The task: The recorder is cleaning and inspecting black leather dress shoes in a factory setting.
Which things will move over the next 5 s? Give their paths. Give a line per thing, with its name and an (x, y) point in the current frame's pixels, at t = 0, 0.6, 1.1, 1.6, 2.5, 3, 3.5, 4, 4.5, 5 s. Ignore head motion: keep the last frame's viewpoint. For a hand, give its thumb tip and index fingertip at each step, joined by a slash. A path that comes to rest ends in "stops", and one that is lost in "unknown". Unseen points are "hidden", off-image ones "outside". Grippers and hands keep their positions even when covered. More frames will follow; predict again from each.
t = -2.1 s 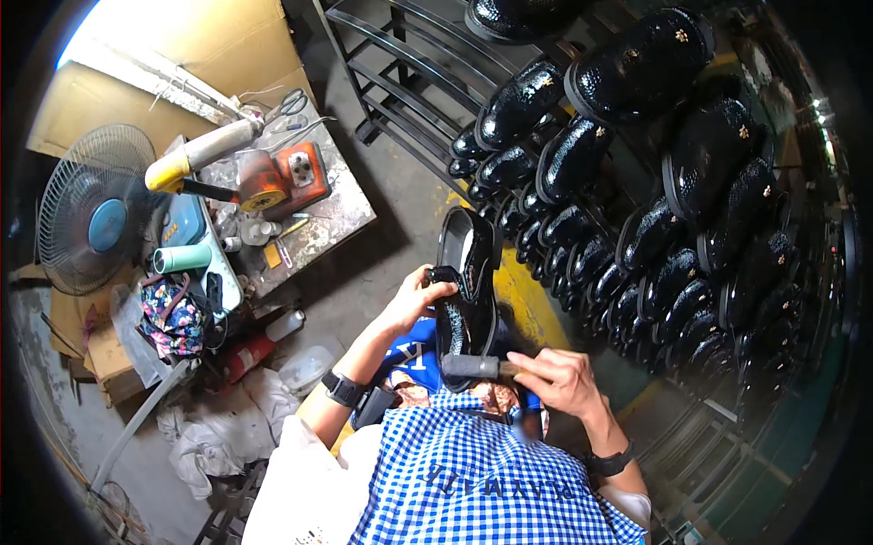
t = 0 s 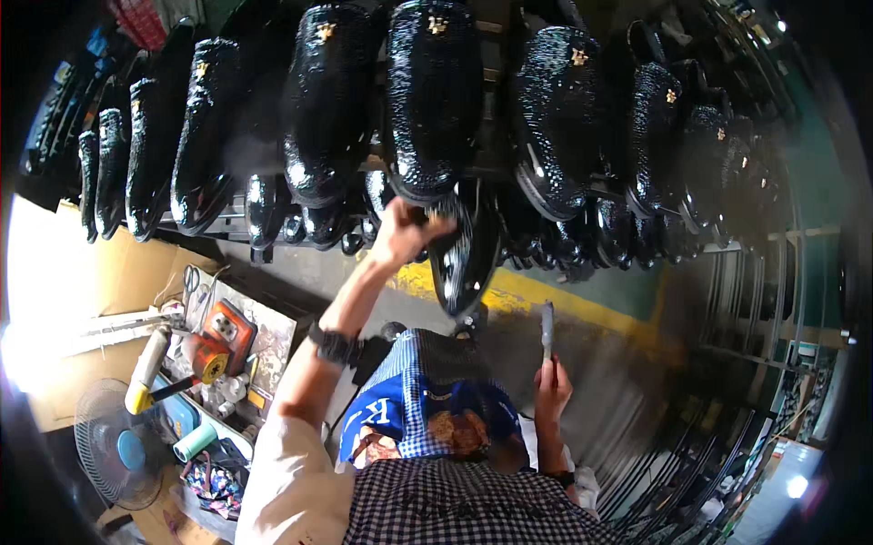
wooden-handled brush with gray head: (547, 341) (521, 308) (512, 306) (516, 318) (472, 289) (463, 291) (470, 295) (502, 296) (565, 337) (572, 327)
glossy black leather loafer: (464, 252) (406, 302) (414, 317) (367, 324) (227, 319) (218, 311) (214, 326) (337, 356) (447, 227) (440, 223)
glossy black leather loafer: hidden (513, 220) (513, 220) (513, 220) (513, 220) (513, 220) (513, 220) (513, 220) (513, 220) (507, 237)
left hand: (454, 225)/(447, 199) (409, 367)/(392, 345) (391, 366)/(381, 331) (388, 350)/(367, 341) (223, 317)/(215, 325) (211, 310)/(202, 320) (208, 324)/(202, 332) (341, 380)/(332, 347) (436, 203)/(428, 182) (492, 183)/(490, 163)
right hand: (548, 364)/(548, 353) (522, 328)/(519, 318) (518, 328)/(512, 324) (490, 343)/(492, 331) (467, 322)/(468, 317) (460, 325)/(461, 320) (466, 328)/(467, 323) (492, 327)/(494, 323) (545, 359)/(543, 360) (549, 349)/(548, 344)

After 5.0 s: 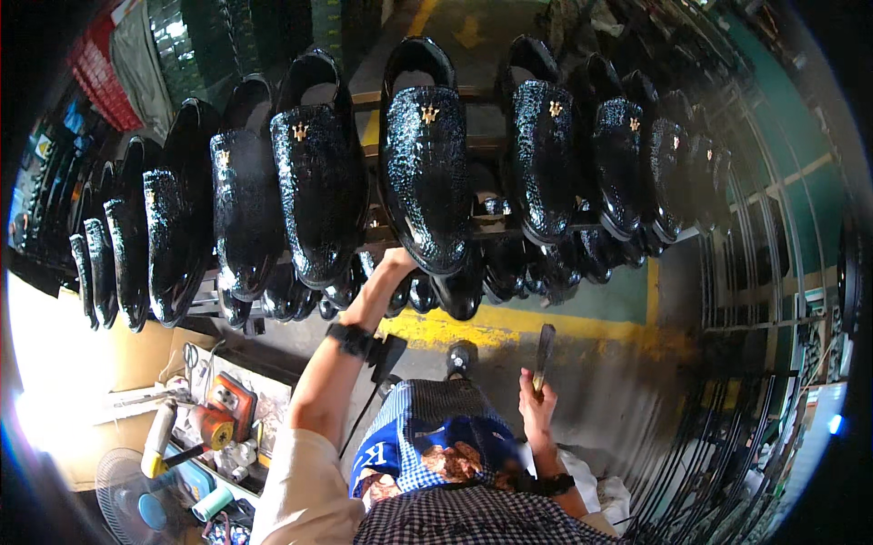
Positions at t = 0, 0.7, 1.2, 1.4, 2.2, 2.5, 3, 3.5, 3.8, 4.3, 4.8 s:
wooden-handled brush with gray head: (544, 354) (513, 322) (485, 335) (508, 361) (556, 341) (526, 265) (557, 279) (584, 274) (572, 357) (548, 367) (493, 357)
glossy black leather loafer: (389, 281) (369, 275) stops
glossy black leather loafer: (457, 283) (408, 348) (388, 362) (381, 348) (472, 314) (456, 268) (436, 259) stops
glossy black leather loafer: hidden hidden hidden hidden hidden hidden (523, 257) (528, 265) (542, 302) (457, 347) (383, 404)
left hand: (434, 236)/(431, 218) (400, 393)/(383, 390) (376, 411)/(353, 411) (391, 389)/(373, 389) (345, 370)/(356, 367) (340, 381)/(350, 378) (341, 379)/(351, 378) (341, 378)/(349, 378) (338, 376)/(347, 376) (328, 357)/(348, 351) (297, 375)/(332, 363)
right hand: (524, 379)/(524, 375) (483, 354)/(477, 343) (464, 359)/(460, 347) (471, 386)/(477, 365) (514, 367)/(513, 353) (485, 291)/(506, 264) (513, 275)/(517, 279) (553, 274)/(541, 277) (566, 354)/(545, 356) (530, 392)/(518, 407) (473, 410)/(483, 375)

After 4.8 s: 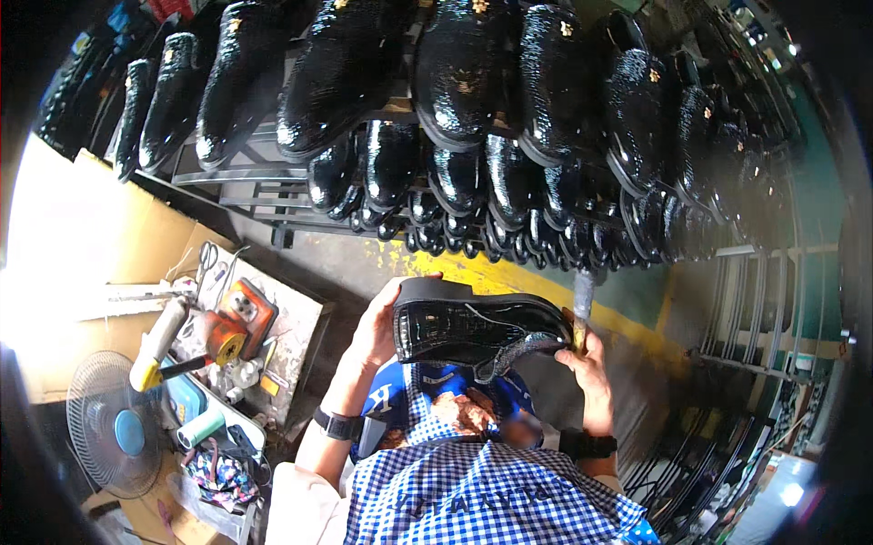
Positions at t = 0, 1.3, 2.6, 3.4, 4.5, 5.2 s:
wooden-handled brush with gray head: (582, 302) (584, 365) (516, 379) (511, 359) (659, 345) (591, 388)
glossy black leather loafer: (480, 330) (493, 297) (441, 353) (444, 345) (523, 342) hidden
glossy black leather loafer: (641, 222) (641, 222) (641, 222) (641, 222) (641, 222) (652, 277)
left hand: (396, 281)/(434, 276) (469, 338)/(444, 300) (438, 346)/(437, 353) (443, 341)/(442, 349) (531, 345)/(521, 330) (606, 197)/(606, 182)
right hand: (556, 353)/(565, 321) (539, 371)/(565, 340) (558, 383)/(541, 369) (554, 372)/(542, 356) (645, 374)/(655, 361) (582, 409)/(588, 402)

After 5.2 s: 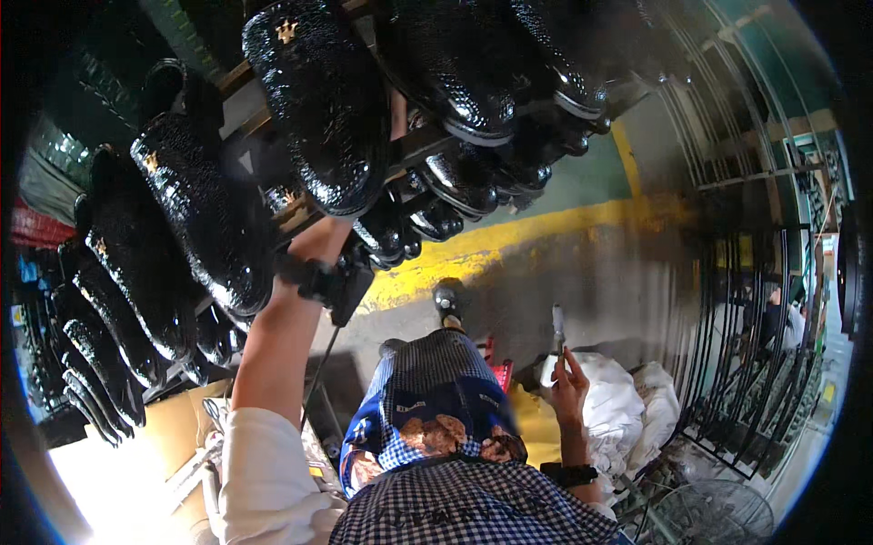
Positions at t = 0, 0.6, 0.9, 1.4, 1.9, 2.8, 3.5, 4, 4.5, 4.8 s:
wooden-handled brush with gray head: (558, 337) (512, 343) (466, 348) (359, 378) (356, 385) (373, 371) (380, 415) (398, 408) (593, 287) (538, 319)
glossy black leather loafer: (498, 238) (539, 317) (388, 364) (355, 385) (366, 377) (357, 389) (370, 374) (374, 372) (348, 381) (373, 379)
left hand: (407, 167)/(400, 149) (478, 298)/(481, 275) (345, 363)/(363, 357) (320, 395)/(347, 383) (331, 391)/(366, 370) (320, 396)/(350, 378) (322, 389)/(356, 363) (329, 394)/(362, 373) (392, 418)/(383, 402) (414, 422)/(408, 409)
right hand: (557, 365)/(564, 350) (592, 334)/(601, 318) (500, 376)/(492, 357) (415, 399)/(385, 387) (414, 398)/(381, 394) (437, 393)/(405, 386) (432, 417)/(405, 418) (443, 417)/(425, 417) (552, 308)/(551, 319) (503, 356)/(510, 314)

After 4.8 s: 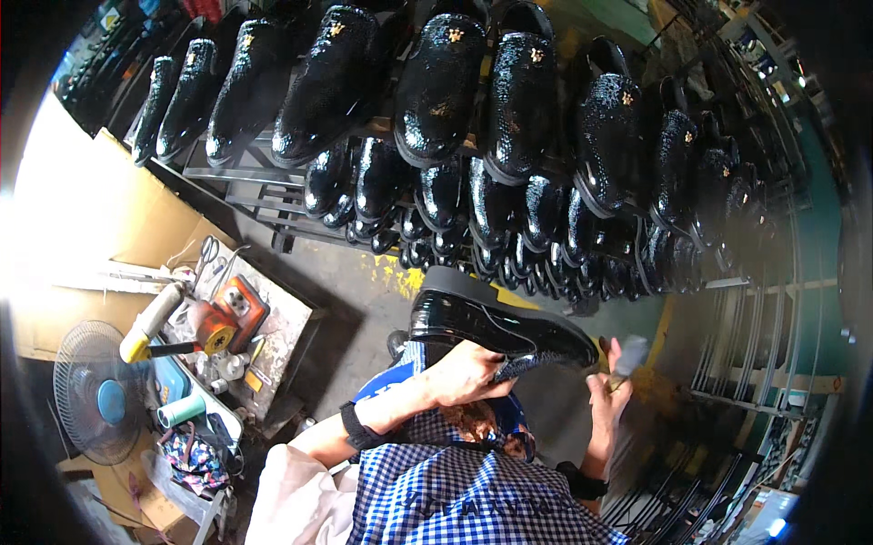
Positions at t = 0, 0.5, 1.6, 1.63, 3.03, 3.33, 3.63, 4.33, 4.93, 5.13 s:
wooden-handled brush with gray head: (626, 361) (637, 381) (672, 312) (672, 310) (650, 409) (673, 396) (660, 373) (681, 320) (673, 369) (667, 380)
glossy black leather loafer: (499, 330) (598, 325) hidden hidden hidden hidden hidden hidden hidden hidden
glossy black leather loafer: hidden hidden (657, 266) (656, 269) (613, 310) (632, 311) (658, 295) (649, 256) stops
glossy black leather loafer: hidden hidden hidden hidden hidden hidden hidden (670, 275) (672, 312) (645, 329)
left hand: (505, 382)/(511, 369) (563, 377)/(578, 344) (520, 434)/(552, 454) (500, 447)/(537, 466) outside outside (718, 502)/(711, 519) (520, 287)/(535, 312) (459, 308)/(470, 318) (473, 311)/(481, 310)
right hand: (590, 374)/(606, 351) (596, 388)/(604, 375) (662, 280)/(653, 291) (662, 288)/(651, 298) (604, 374)/(641, 362) (619, 386)/(629, 371) (654, 350)/(646, 356) (677, 299)/(665, 301) (663, 350)/(658, 346) (652, 381)/(644, 382)

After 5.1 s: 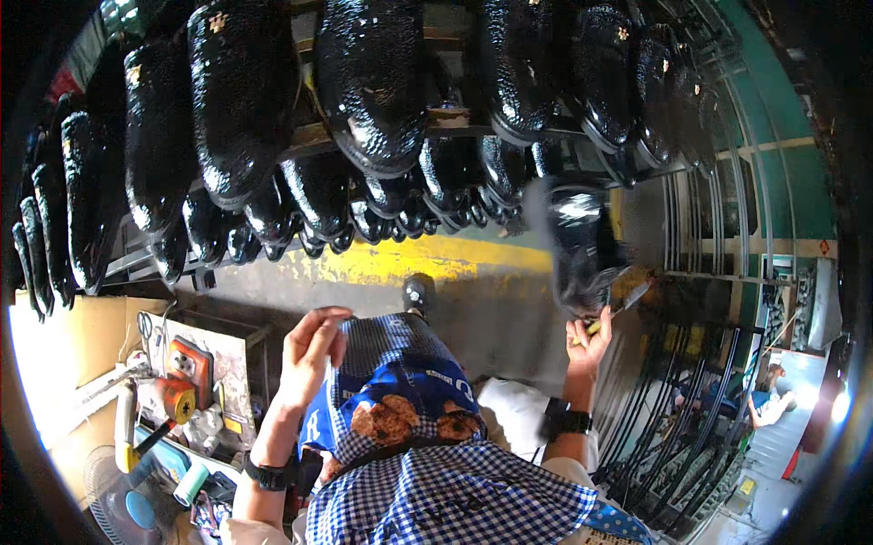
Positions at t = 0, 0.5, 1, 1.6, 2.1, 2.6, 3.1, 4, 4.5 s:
wooden-handled brush with gray head: (625, 301) (474, 231) (304, 356) (313, 384) (311, 347) (300, 324) (294, 346) (304, 390) (324, 313)
glossy black leather loafer: (580, 249) (347, 361) (292, 360) (289, 368) (304, 362) (301, 368) (294, 369) (301, 365) (301, 364)
left hand: (332, 321)/(345, 313) (331, 384)/(345, 377) (256, 357)/(293, 348) (256, 361)/(297, 351) (269, 360)/(305, 348) (264, 362)/(301, 344) (245, 373)/(300, 342) (263, 368)/(298, 344) (263, 367)/(303, 344)
right hand: (606, 306)/(597, 309) (451, 299)/(460, 294) (356, 375)/(327, 362) (361, 384)/(334, 379) (364, 375)/(338, 366) (357, 359)/(327, 350) (347, 376)/(317, 365) (356, 387)/(327, 379) (372, 347)/(354, 320)

